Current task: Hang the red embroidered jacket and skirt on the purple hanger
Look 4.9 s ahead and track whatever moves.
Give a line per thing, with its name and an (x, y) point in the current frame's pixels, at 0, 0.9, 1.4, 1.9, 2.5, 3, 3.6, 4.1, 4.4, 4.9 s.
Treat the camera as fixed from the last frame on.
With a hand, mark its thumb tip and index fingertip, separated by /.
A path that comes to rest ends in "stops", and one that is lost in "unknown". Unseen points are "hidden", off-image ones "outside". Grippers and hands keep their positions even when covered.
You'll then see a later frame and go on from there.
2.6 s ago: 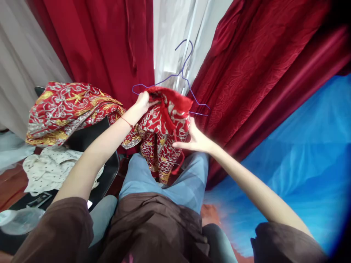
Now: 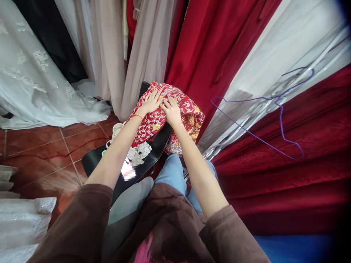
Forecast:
red embroidered skirt: (156, 117) (152, 116) (198, 112) (229, 128) (207, 150) (214, 145) (226, 142) (243, 159) (247, 157) (253, 158)
right hand: (165, 109)/(158, 104) (162, 91)/(163, 90) unknown

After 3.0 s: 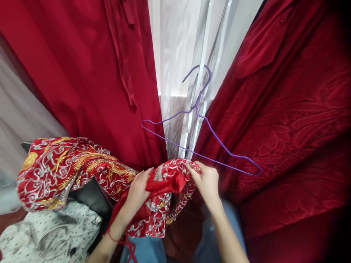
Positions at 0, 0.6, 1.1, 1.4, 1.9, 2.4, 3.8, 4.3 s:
red embroidered skirt: (159, 196) (173, 181) (200, 199) (202, 196) (208, 201) (221, 208) (193, 204) (185, 191)
purple wire hanger: (195, 124) (195, 124) (195, 124) (195, 124) (192, 127) (196, 128) (187, 124) (189, 121)
left hand: (154, 185)/(156, 171) (181, 151)/(185, 138) (188, 166)/(184, 153) (186, 157)/(183, 160) (191, 164)/(183, 165) (192, 164)/(187, 166) (151, 188)/(152, 193) (145, 141)/(134, 143)
right hand: (187, 161)/(192, 173) (186, 198)/(184, 190) (241, 185)/(236, 188) (254, 184)/(246, 184) (268, 162)/(256, 160) (313, 152)/(293, 169) (208, 138)/(215, 140) (212, 140)/(220, 144)

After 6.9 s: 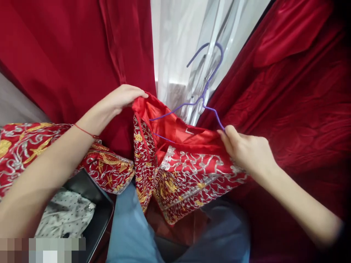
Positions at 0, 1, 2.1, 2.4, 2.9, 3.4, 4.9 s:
red embroidered skirt: (181, 168) (167, 163) (166, 166) (172, 164) (171, 175) (164, 176) (194, 170)
purple wire hanger: (197, 113) hidden (197, 109) (203, 107) (211, 116) (208, 109) (205, 111)
right hand: (217, 133)/(225, 136) (172, 122)/(167, 120) (157, 129)/(146, 133) (158, 105)/(155, 109) (152, 93)/(151, 94) (161, 153)/(159, 141) (306, 145)/(283, 152)

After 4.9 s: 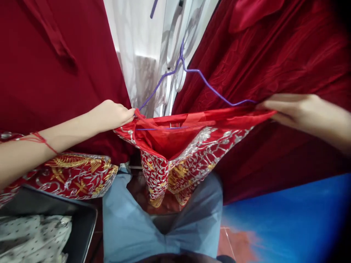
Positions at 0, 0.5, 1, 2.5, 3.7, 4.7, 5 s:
red embroidered skirt: (178, 153) (184, 160) (187, 141) (162, 154) (159, 153) (161, 154) (162, 153)
purple wire hanger: (184, 88) (185, 92) (179, 61) (183, 87) (184, 86) hidden hidden
left hand: (132, 116)/(126, 120) (130, 113)/(121, 117) (125, 114)/(123, 115) (114, 92)/(113, 106) (116, 98)/(118, 107) unknown
right hand: (269, 114)/(249, 123) (291, 142)/(280, 142) (228, 78)/(223, 84) (120, 113)/(126, 114) (119, 106)/(119, 110) (75, 74)/(83, 79) (141, 132)/(139, 136)

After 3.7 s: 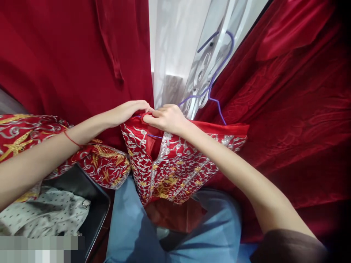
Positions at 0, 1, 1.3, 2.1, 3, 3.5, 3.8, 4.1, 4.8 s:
red embroidered skirt: (175, 159) (176, 161) (178, 161) (181, 160) (186, 161) (187, 160) (182, 164) (179, 160) (175, 158)
right hand: (148, 115)/(147, 118) (124, 91)/(127, 93) (165, 138)/(161, 141) (155, 160)/(155, 163) (157, 163)/(158, 167) (158, 164)/(158, 167) (219, 150)/(219, 144) (235, 129)/(240, 135) (216, 111)/(224, 123)

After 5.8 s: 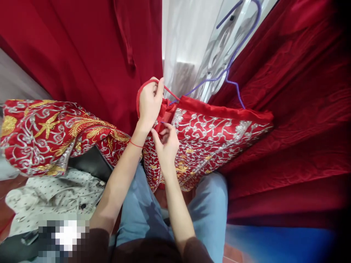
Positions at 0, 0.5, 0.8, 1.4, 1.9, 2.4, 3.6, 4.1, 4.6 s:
red embroidered skirt: (197, 142) (195, 145) (190, 145) (199, 142) (200, 142) (199, 142) (198, 142) stops
left hand: (163, 79)/(164, 91) (166, 85)/(166, 92) (166, 85)/(166, 91) (184, 99)/(170, 112) (184, 99)/(171, 111) (184, 99)/(171, 111) (163, 148)/(161, 154) (164, 154)/(165, 154) (164, 152)/(164, 156)
right hand: (156, 131)/(160, 130) (183, 124)/(189, 116) (191, 107)/(185, 105) (167, 146)/(167, 144) (164, 143)/(163, 146) (165, 143)/(163, 146) (164, 146)/(164, 150) (169, 120)/(168, 125) (170, 118)/(174, 129)

